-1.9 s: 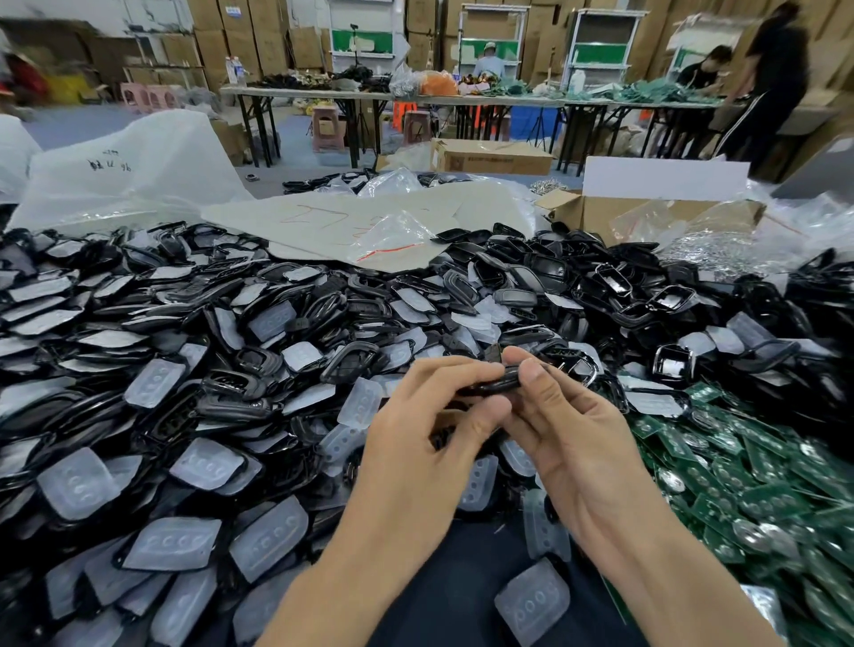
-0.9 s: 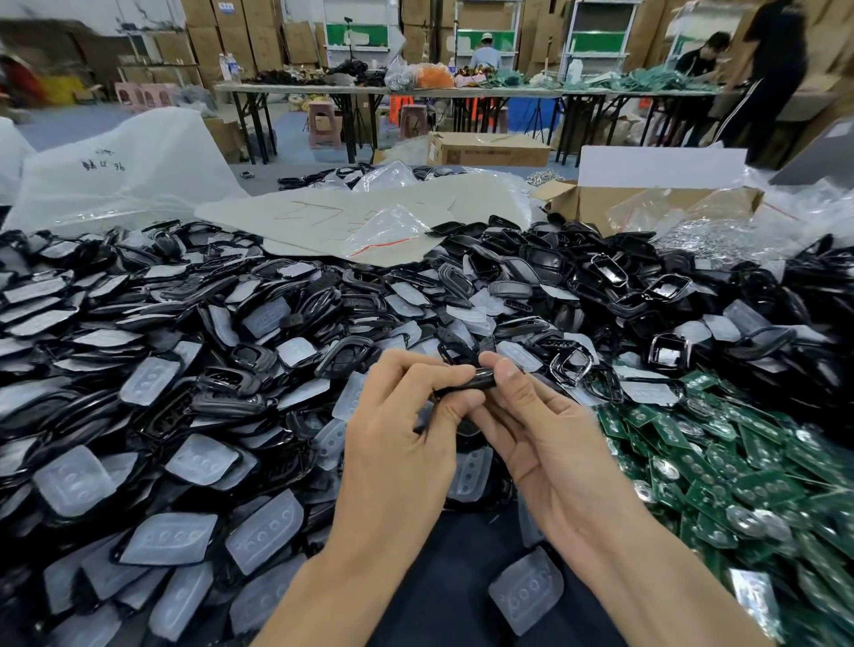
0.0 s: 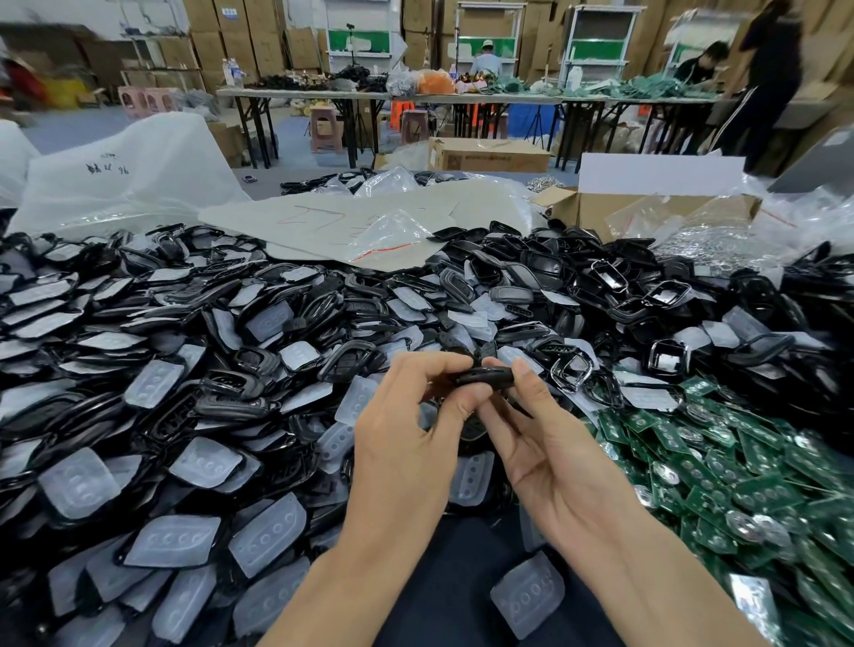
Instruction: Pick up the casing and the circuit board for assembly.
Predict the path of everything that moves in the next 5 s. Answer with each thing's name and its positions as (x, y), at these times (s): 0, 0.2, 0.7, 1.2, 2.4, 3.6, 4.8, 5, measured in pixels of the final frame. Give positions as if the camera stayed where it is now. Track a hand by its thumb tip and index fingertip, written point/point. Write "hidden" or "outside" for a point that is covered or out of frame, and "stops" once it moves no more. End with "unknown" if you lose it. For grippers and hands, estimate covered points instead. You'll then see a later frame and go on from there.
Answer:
assembled black key fob casing: (480, 378) (479, 377) (479, 376) (484, 379) (476, 370) (481, 366) (485, 368) (492, 361)
left hand: (484, 384)/(472, 354) (485, 384)/(471, 354) (475, 382)/(475, 364) (453, 366)/(487, 376) (444, 363)/(462, 343) (454, 365)/(469, 336) (458, 358)/(476, 376) (487, 376)/(492, 348)
right hand: (518, 364)/(479, 364) (520, 363)/(478, 361) (524, 365)/(488, 356) (493, 388)/(492, 339) (516, 379)/(520, 334) (515, 377)/(510, 347) (513, 369)/(510, 343) (533, 361)/(530, 341)

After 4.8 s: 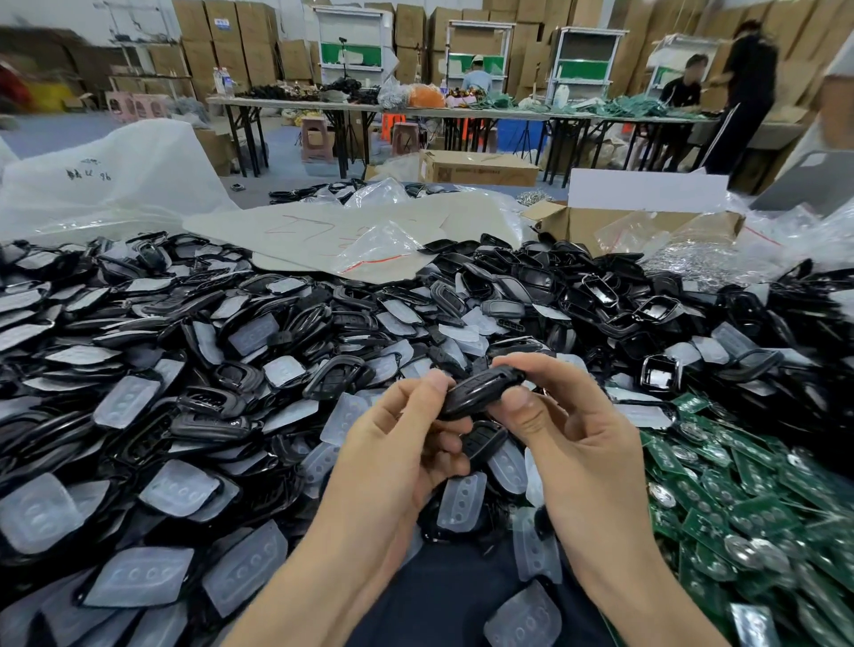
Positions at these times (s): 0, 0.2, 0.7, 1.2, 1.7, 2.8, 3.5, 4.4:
assembled black key fob casing: (478, 391) (486, 384) (481, 382) (474, 389) (479, 390) (472, 408) (457, 403) (457, 404)
left hand: (450, 380)/(468, 398) (480, 400)/(485, 370) (463, 393)/(465, 371) (438, 395)/(455, 383) (459, 392)/(464, 372) (455, 403)/(491, 398) (479, 396)/(490, 381) (464, 391)/(486, 384)
right hand: (508, 392)/(504, 364) (528, 384)/(525, 362) (516, 392)/(527, 380) (501, 401)/(516, 385) (505, 401)/(522, 391) (501, 403)/(501, 379) (485, 410)/(508, 403) (479, 416)/(506, 414)

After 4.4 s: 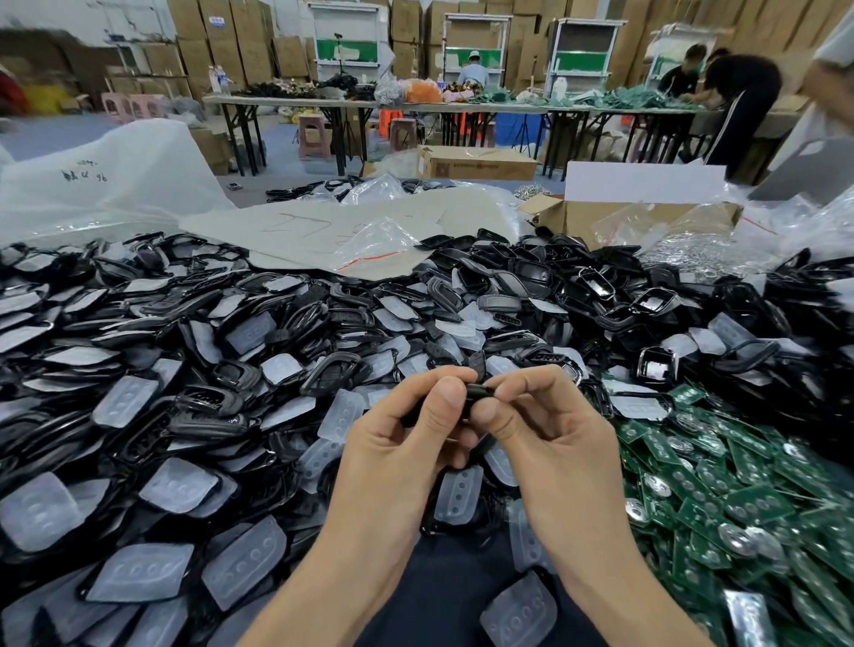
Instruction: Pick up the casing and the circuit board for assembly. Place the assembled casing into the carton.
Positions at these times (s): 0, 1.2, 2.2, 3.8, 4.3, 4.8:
assembled black key fob casing: (451, 399) (434, 426) (460, 396) hidden hidden hidden
left hand: (457, 386)/(480, 379) (439, 381)/(470, 429) (479, 401)/(480, 381) unknown
right hand: (473, 410)/(499, 408) (449, 426)/(461, 397) (498, 401)/(508, 373) unknown

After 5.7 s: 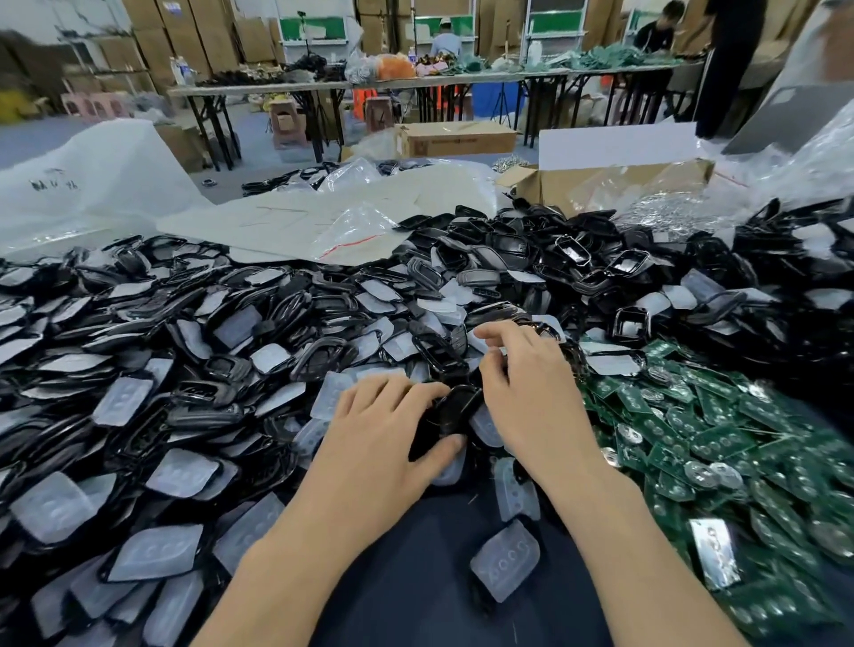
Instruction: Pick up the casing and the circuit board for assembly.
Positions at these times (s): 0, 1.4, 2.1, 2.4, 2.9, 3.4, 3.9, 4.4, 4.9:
black casing half shell: hidden hidden hidden hidden (480, 260) (599, 316) (599, 315) (603, 319) (480, 350)
green circuit board: hidden hidden hidden hidden hidden hidden (560, 412) (560, 421) (446, 379)
left hand: (461, 434)/(444, 396) (518, 466)/(509, 472) (488, 310)/(485, 297) (485, 281)/(479, 259) (462, 251)/(468, 251) (547, 386)/(557, 384) (556, 511)/(547, 485) (541, 433)/(563, 391) (441, 376)/(447, 356)
right hand: (491, 350)/(475, 332) (589, 333)/(575, 265) (588, 308)/(595, 273) (588, 309)/(595, 275) (565, 307)/(572, 278) (602, 299)/(585, 298) (588, 301)/(583, 286) (581, 307)/(577, 298) (462, 349)/(451, 317)

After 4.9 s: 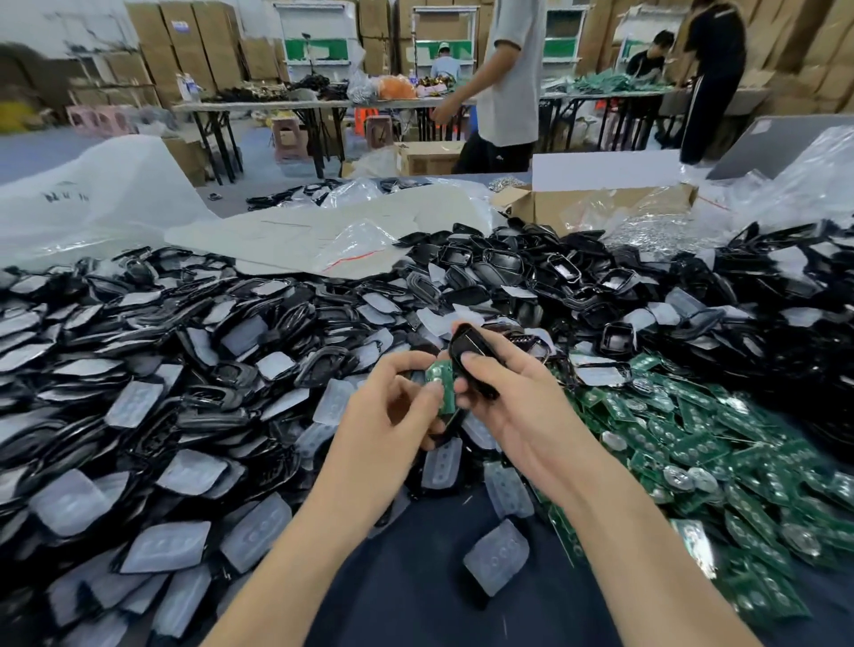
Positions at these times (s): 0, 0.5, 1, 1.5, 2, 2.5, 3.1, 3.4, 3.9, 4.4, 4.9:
black casing half shell: (474, 360) (483, 370) (442, 362) (418, 351) (415, 357) (404, 365) (410, 366) (408, 365) (414, 365) (365, 438) (386, 591)
green circuit board: (442, 387) (422, 370) (405, 366) (407, 359) (410, 362) (402, 367) (408, 367) (408, 366) (414, 366) (364, 441) (385, 591)
left hand: (437, 384)/(443, 365) (416, 370)/(415, 360) (399, 364)/(391, 348) (400, 358)/(392, 342) (401, 358)/(394, 353) (379, 353)/(382, 351) (387, 355)/(392, 337) (388, 355)/(392, 339) (393, 354)/(390, 344) (345, 432)/(346, 422) (368, 566)/(359, 555)
right hand: (457, 359)/(447, 329) (463, 359)/(443, 338) (458, 363)/(437, 344) (433, 369)/(422, 343) (425, 375)/(419, 344) (417, 382)/(407, 348) (422, 376)/(411, 349) (421, 371)/(408, 346) (423, 364)/(413, 340) (377, 424)/(347, 417) (367, 390)/(334, 374)

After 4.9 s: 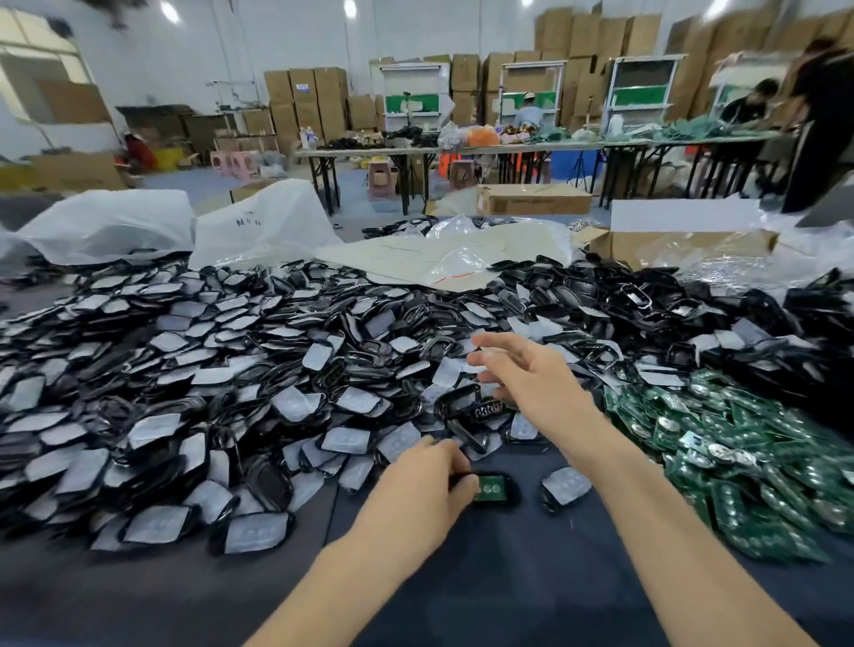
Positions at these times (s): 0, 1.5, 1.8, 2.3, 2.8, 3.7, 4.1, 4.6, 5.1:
black casing half with grey button pad: hidden (366, 377) (439, 342) (521, 344) (531, 350) (537, 352) (599, 334) (616, 338) (585, 339)
left hand: (475, 469)/(468, 464) (378, 367)/(361, 366) (440, 322)/(444, 327) (512, 327)/(525, 337) (524, 335)/(541, 339) (525, 336)/(546, 340) (532, 311)/(541, 313) (548, 350)/(538, 335) (532, 343)/(528, 341)
right hand: (486, 348)/(467, 335) (383, 375)/(378, 371) (458, 342)/(454, 335) (540, 341)/(532, 332) (535, 350)/(532, 344) (542, 352)/(535, 350) (603, 332)/(600, 324) (613, 336)/(623, 319) (582, 336)/(592, 316)

